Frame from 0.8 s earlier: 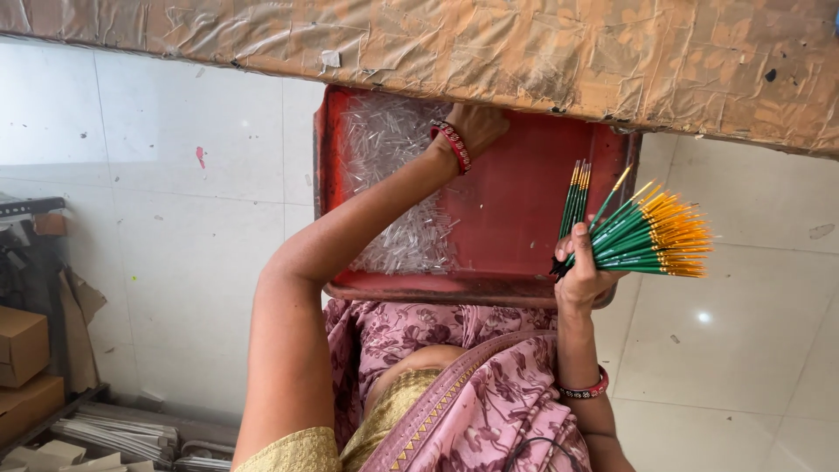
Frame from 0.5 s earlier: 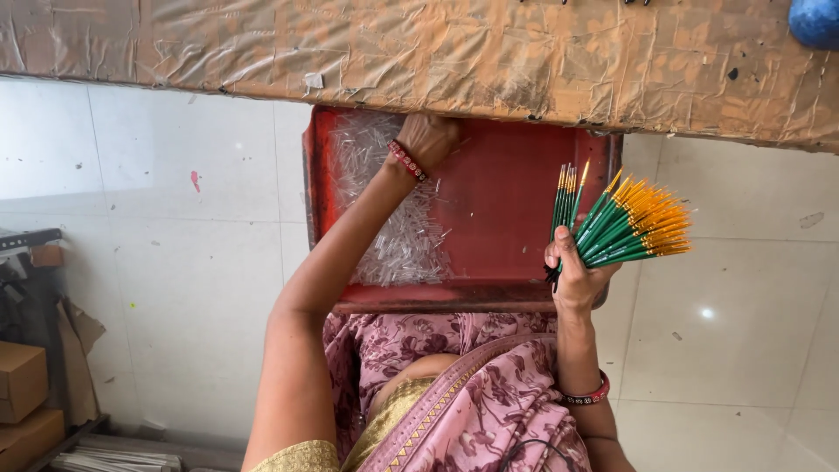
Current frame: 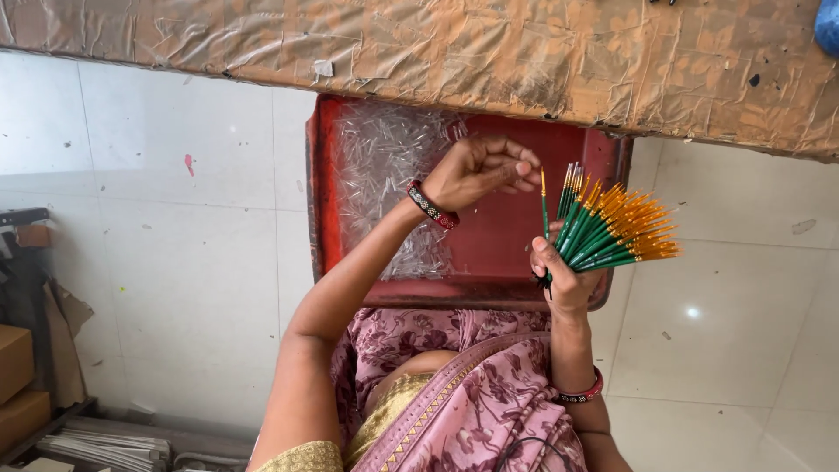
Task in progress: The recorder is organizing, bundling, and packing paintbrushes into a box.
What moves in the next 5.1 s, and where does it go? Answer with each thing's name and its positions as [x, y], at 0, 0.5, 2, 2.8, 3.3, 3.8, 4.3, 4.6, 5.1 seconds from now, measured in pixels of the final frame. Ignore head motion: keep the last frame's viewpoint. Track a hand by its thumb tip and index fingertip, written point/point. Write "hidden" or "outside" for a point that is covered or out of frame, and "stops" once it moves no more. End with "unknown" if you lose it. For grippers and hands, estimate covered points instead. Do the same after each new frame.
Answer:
bundle of green paintbrushes with orange tips: [612, 232] [612, 238] [615, 240] [617, 241] [605, 238] [620, 228] [602, 238] [595, 236] [617, 226]
thin green paintbrush: [544, 210] [533, 210] [518, 201] [518, 220] stops
thin green paintbrush: hidden hidden hidden [553, 215] [550, 219] [545, 231] stops
thin green paintbrush: hidden hidden hidden hidden hidden [573, 195] [545, 209] [540, 213] [515, 236]
left hand: [517, 167]/[531, 161] [530, 166]/[547, 166] [531, 172]/[541, 159] [538, 167]/[556, 160] [544, 174]/[552, 170] [525, 179]/[520, 164] [533, 156]/[550, 149] [540, 169]/[548, 168] [524, 179]/[522, 166]
right hand: [542, 239]/[558, 227] [538, 243]/[554, 232] [553, 232]/[566, 229] [543, 241]/[564, 243] [541, 236]/[563, 238] [559, 228]/[574, 221] [536, 248]/[548, 239] [533, 244]/[544, 235] [559, 228]/[569, 227]

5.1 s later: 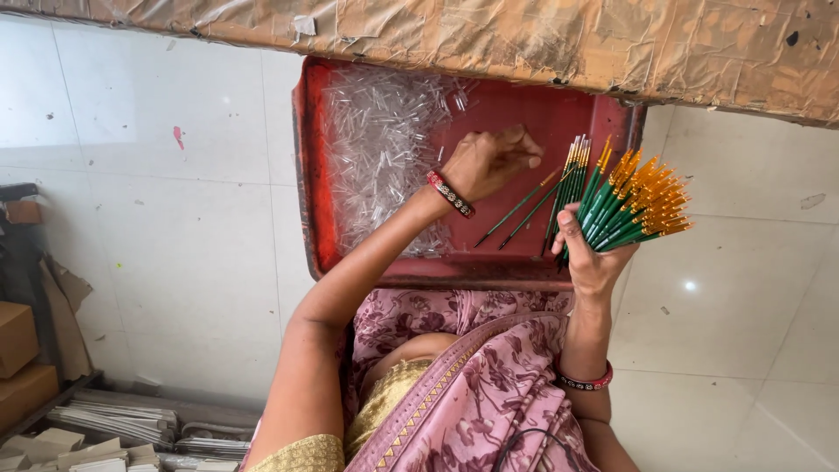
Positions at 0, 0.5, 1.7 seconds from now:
bundle of green paintbrushes with orange tips: [629, 207] [613, 224] [616, 219]
thin green paintbrush: [595, 174] [557, 192] [527, 197]
left hand: [529, 157]/[528, 142] [543, 133]/[565, 128] [506, 190]/[501, 178]
right hand: [566, 210]/[577, 209] [544, 227]/[563, 217] [554, 208]/[560, 208]

